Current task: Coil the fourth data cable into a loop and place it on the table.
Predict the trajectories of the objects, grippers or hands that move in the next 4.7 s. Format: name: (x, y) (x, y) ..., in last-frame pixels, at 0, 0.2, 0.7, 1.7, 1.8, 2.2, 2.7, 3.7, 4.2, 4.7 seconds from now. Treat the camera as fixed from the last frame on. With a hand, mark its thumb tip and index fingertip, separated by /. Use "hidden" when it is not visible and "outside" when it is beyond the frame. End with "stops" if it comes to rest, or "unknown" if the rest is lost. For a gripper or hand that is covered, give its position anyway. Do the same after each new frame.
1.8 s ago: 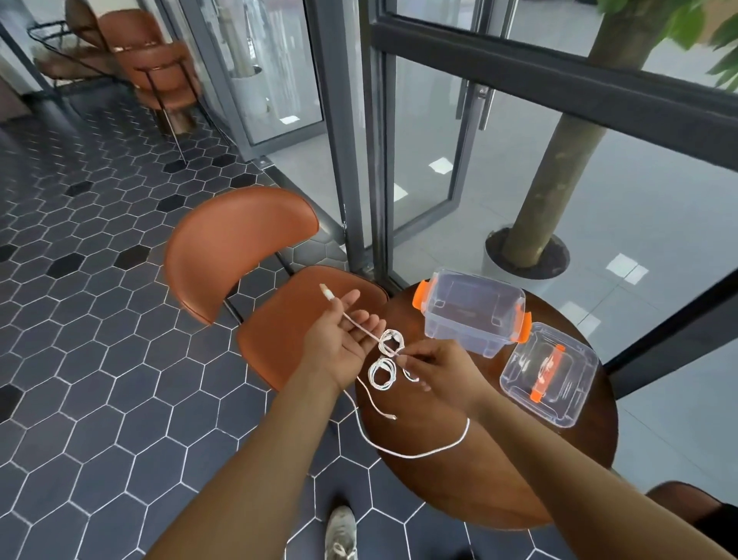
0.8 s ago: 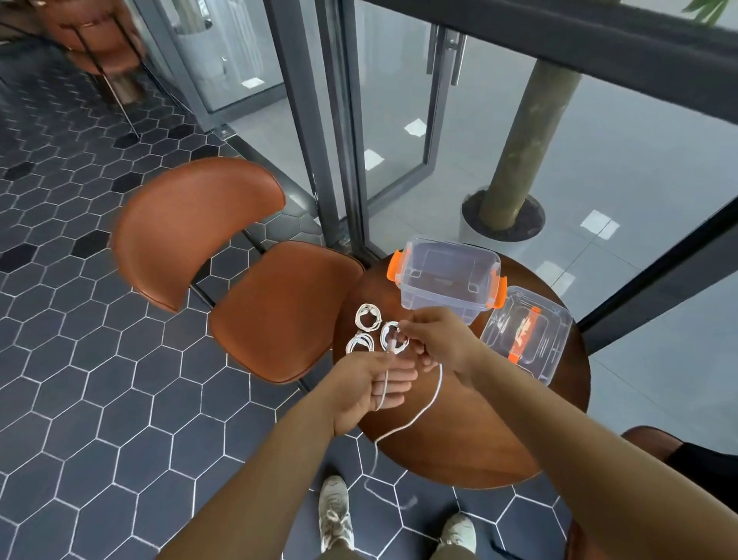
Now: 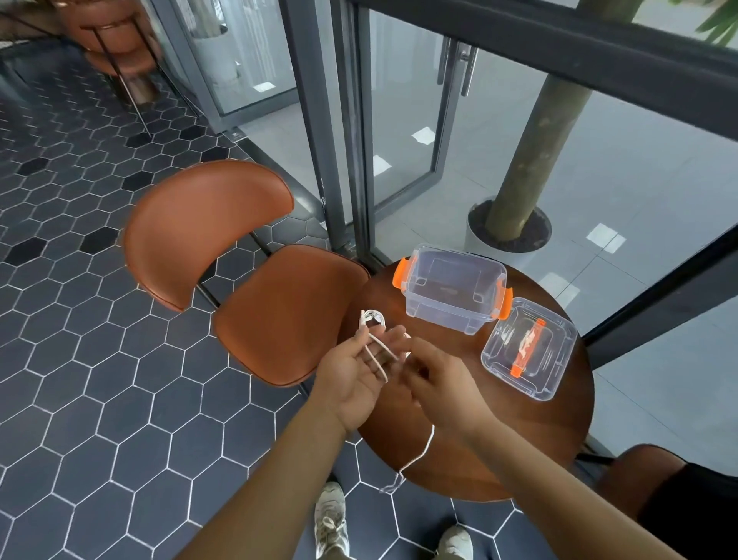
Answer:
long white data cable: (383, 360) (370, 357) (377, 368) (374, 339) (370, 337) (375, 366) (379, 365) (372, 343) (365, 356) (388, 389)
left hand: (368, 328)/(388, 333) (340, 311)/(360, 314) (361, 315)/(384, 326) (360, 312)/(379, 317) (349, 305)/(368, 308) (348, 299)/(364, 307) (392, 349)/(396, 376) (354, 313)/(373, 317) (351, 307)/(373, 312) (404, 363)/(421, 382)
right hand: (400, 367)/(389, 361) (400, 386)/(394, 396) (409, 369)/(421, 383) (386, 354)/(398, 349) (393, 357)/(399, 361) (413, 376)/(421, 394) (397, 321)/(405, 334) (404, 361)/(389, 355) (416, 368)/(416, 378) (407, 326)/(415, 339)

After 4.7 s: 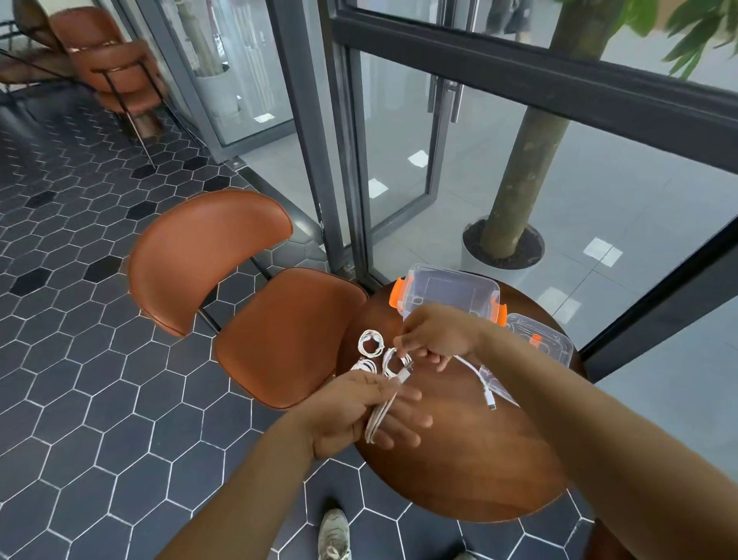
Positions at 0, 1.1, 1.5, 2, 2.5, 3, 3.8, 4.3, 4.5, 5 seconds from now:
long white data cable: (384, 406) (386, 355) (389, 356) (390, 368) (399, 381) (414, 375) (411, 388) (412, 387) (402, 367) (424, 375)
left hand: (398, 380)/(416, 398) (367, 331)/(372, 344) (381, 337)/(382, 352) (396, 341)/(407, 353) (386, 369)/(392, 372) (396, 366)/(401, 366) (397, 372)/(404, 375) (397, 376)/(401, 383) (380, 367)/(385, 372) (405, 368)/(412, 371)
right hand: (401, 344)/(409, 357) (410, 368)/(397, 385) (407, 364)/(400, 365) (398, 383)/(401, 374) (421, 369)/(421, 370) (446, 393)/(440, 380) (422, 369)/(417, 348) (422, 361)/(415, 353) (455, 348)/(447, 349) (450, 353)/(447, 356)

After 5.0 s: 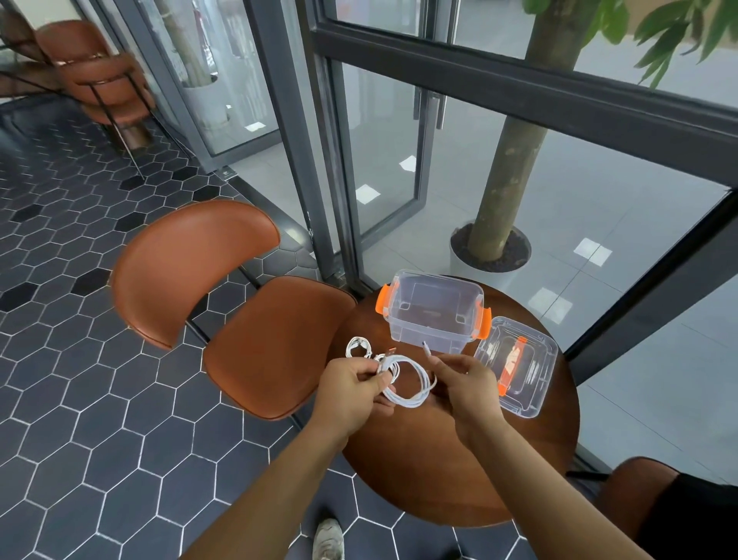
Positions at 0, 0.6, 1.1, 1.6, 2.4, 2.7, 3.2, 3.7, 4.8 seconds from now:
long white data cable: (405, 381) (402, 398) (397, 409) (396, 408) (380, 408) (375, 409) (375, 405) (379, 407) (394, 392)
left hand: (385, 375)/(392, 377) (384, 385)/(385, 393) (388, 395)/(371, 411) (377, 400)/(387, 389) (371, 416)/(374, 391) (383, 437)/(380, 402) (377, 421)/(371, 390) (377, 423)/(373, 395) (355, 384)/(346, 377)
right hand: (430, 358)/(428, 361) (410, 383)/(406, 378) (395, 391)/(401, 387) (399, 394)/(404, 388) (398, 409)/(393, 402) (392, 412)/(388, 407) (388, 405)/(383, 403) (392, 406)/(386, 401) (404, 390)/(405, 387)

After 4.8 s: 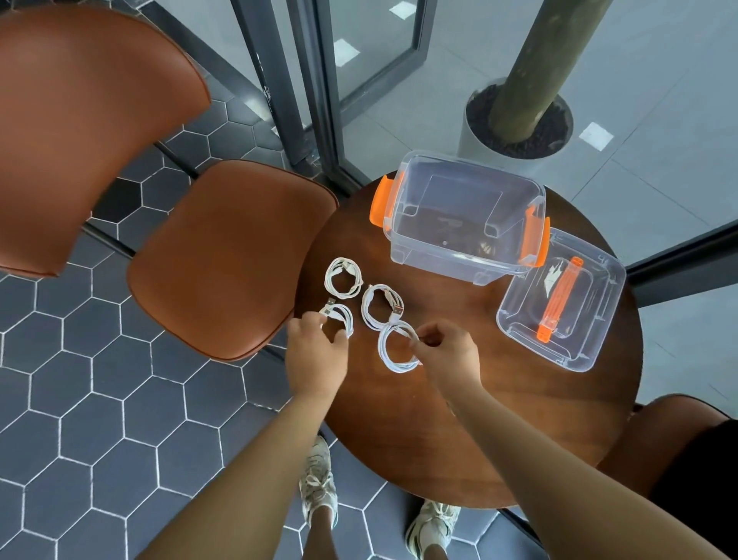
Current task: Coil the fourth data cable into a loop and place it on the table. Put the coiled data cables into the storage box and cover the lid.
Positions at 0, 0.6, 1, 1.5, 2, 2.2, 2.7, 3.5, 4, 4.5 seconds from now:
long white data cable: (399, 345) (395, 340) (412, 322) (488, 268) (503, 205) (481, 214) (464, 232) (462, 244) (470, 234) (469, 240)
coiled white data cable: (338, 320) (336, 327) (339, 323) (398, 264) (447, 190) (441, 212) (441, 240) (434, 257) (439, 249) (425, 246)
left hand: (341, 333)/(326, 321) (319, 334)/(321, 339) (326, 326)/(323, 323) (383, 263)/(374, 257) (429, 174)/(425, 175) (424, 183)/(428, 174) (428, 205)/(429, 207) (429, 227)/(435, 219) (453, 210)/(456, 194) (422, 194)/(430, 171)
right hand: (413, 341)/(415, 338) (408, 334)/(410, 332) (425, 316)/(429, 315) (508, 264)/(513, 264) (527, 201)/(525, 198) (514, 207)/(502, 200) (492, 219)/(480, 213) (481, 225)/(473, 226) (486, 216)/(473, 213) (485, 209)/(478, 196)

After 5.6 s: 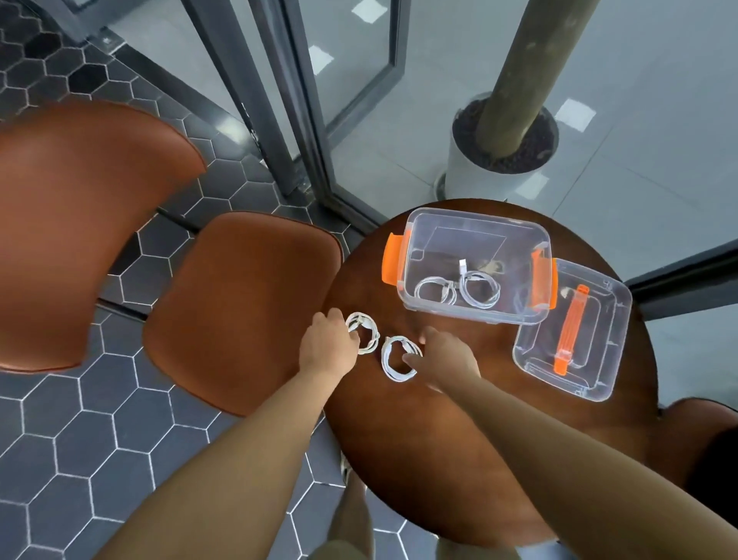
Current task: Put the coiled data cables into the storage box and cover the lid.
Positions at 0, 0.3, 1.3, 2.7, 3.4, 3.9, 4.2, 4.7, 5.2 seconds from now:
small coiled white data cable: (362, 333) (362, 334) (369, 313) (448, 288) stops
coiled white data cable: (400, 358) (399, 359) (434, 356) (478, 283) stops
left hand: (351, 327)/(339, 318) (351, 324)/(339, 315) (351, 307)/(352, 299) (425, 262)/(435, 262) (435, 264)/(442, 257) (470, 267)/(464, 243) (504, 280)/(493, 253) (593, 357)/(574, 337) (546, 351)/(523, 345)
right hand: (407, 352)/(423, 342) (414, 352)/(419, 346) (444, 341)/(451, 346) (497, 264)/(486, 265) (493, 261)/(482, 258) (517, 264)/(506, 255) (549, 283)/(543, 266) (627, 351)/(618, 342) (632, 372)/(637, 378)

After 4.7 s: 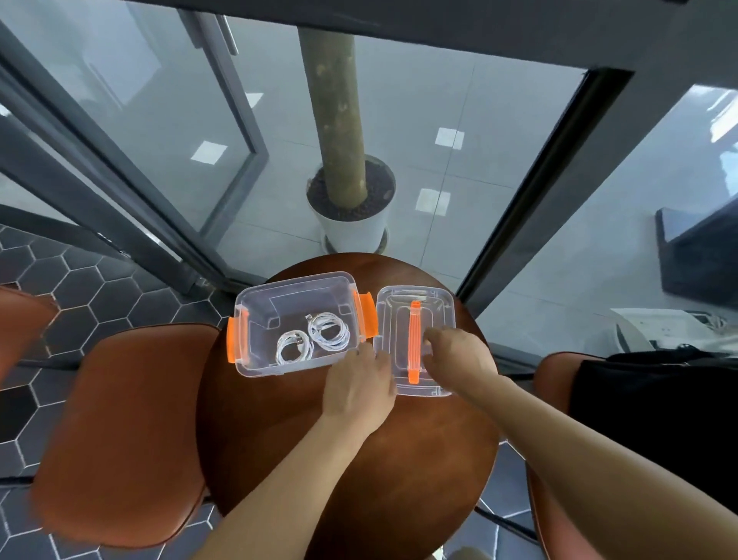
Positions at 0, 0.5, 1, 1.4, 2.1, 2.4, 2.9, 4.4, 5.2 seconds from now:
clear lid with orange handle: (414, 341) (415, 341) (418, 345) (434, 337) (393, 316) (354, 328) (298, 327) (310, 324) (310, 324)
left hand: (392, 368)/(381, 356) (389, 369)/(374, 370) (387, 378)/(380, 377) (408, 375)/(397, 356) (365, 363)/(370, 350) (305, 375)/(324, 377) (224, 347)/(228, 335) (251, 342)/(246, 341) (306, 325)/(291, 290)
right hand: (431, 350)/(427, 344) (461, 361)/(462, 365) (455, 359)/(462, 375) (478, 351)/(476, 360) (448, 310)/(446, 320) (417, 305)/(423, 298) (346, 330)/(356, 328) (349, 310)/(375, 290) (351, 312)/(372, 303)

